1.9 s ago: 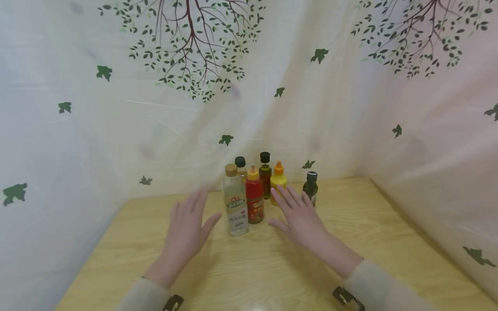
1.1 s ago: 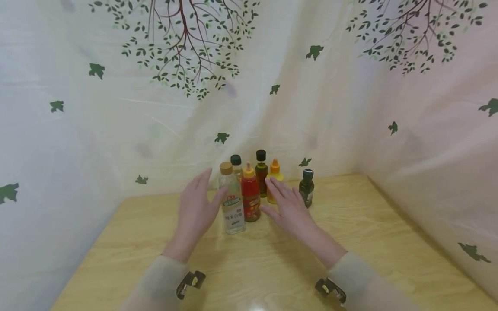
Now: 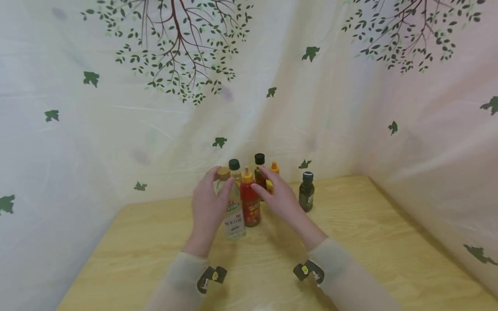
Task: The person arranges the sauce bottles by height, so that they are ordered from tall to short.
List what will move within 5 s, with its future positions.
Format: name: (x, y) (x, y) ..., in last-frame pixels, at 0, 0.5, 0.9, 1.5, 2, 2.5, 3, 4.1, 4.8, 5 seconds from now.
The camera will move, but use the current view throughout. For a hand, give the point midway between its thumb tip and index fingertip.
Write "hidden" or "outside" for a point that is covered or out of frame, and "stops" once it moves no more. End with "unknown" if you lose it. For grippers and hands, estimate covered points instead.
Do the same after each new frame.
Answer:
clear vinegar bottle with gold cap: (233, 207) (233, 207) (232, 207) (230, 208) (222, 204) (210, 198) (197, 197) (181, 200) stops
left hand: (229, 173) (227, 173) (227, 173) (227, 174) (219, 171) (204, 165) (190, 165) (171, 168) stops
right hand: (256, 176) (249, 173) (247, 175) stops

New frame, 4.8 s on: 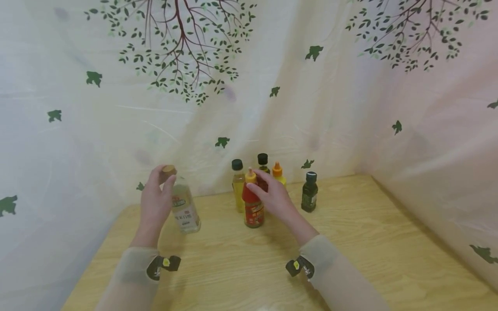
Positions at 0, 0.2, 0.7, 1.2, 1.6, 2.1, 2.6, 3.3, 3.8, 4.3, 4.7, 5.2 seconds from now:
red sauce squeeze bottle with orange nozzle: (253, 202) (254, 202) (253, 202) (253, 202) (252, 202) (251, 204) (248, 203) (224, 201) (210, 203) (205, 205) stops
right hand: (249, 177) (250, 177) (250, 177) (250, 177) (250, 177) (247, 181) (244, 179) (219, 176) (203, 177) (196, 178) (197, 180) (195, 182)

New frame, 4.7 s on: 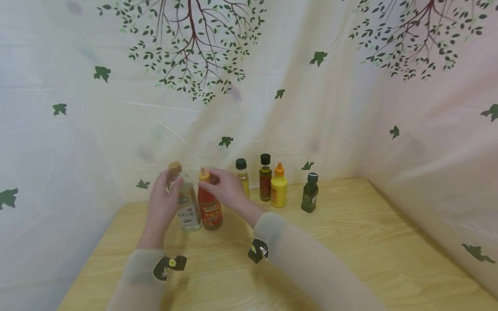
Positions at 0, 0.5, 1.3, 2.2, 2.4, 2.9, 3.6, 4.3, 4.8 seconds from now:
right hand: (202, 178) (200, 180) (200, 183) (204, 176) (211, 169) (229, 157) (239, 158) (235, 163) (236, 164)

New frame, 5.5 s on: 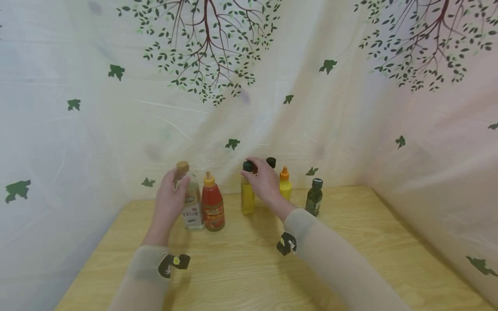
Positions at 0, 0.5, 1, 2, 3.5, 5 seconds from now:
golden oil bottle with dark green cap: (247, 190) (244, 192) (241, 197) (232, 203) stops
right hand: (245, 165) (242, 164) (237, 170) (228, 177) (228, 178) (268, 150)

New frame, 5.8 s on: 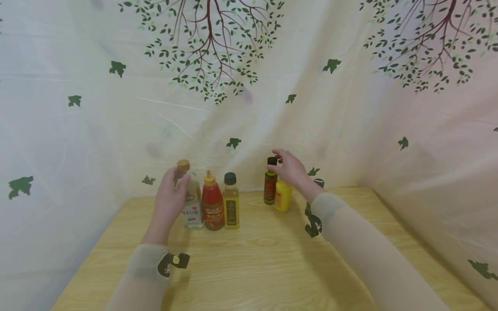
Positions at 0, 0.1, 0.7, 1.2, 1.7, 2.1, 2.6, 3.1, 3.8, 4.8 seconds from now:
dark oil bottle with red label and black cap: (270, 182) (270, 182) (270, 182) (271, 182) (268, 183) (267, 178) (262, 183) (258, 193) (250, 203) (248, 206)
right hand: (271, 158) (271, 158) (271, 162) (271, 162) (268, 162) (267, 158) (262, 162) (255, 172) (249, 185) (245, 188)

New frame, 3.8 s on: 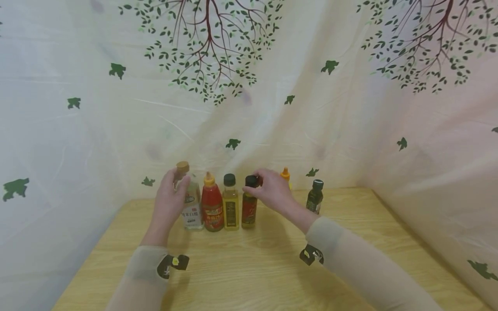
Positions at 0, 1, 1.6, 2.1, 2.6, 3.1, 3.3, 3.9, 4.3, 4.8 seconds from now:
right hand: (248, 186) (244, 189) (243, 189) (243, 186) (255, 173) (271, 163) (276, 161) (282, 163) (282, 168) (281, 170)

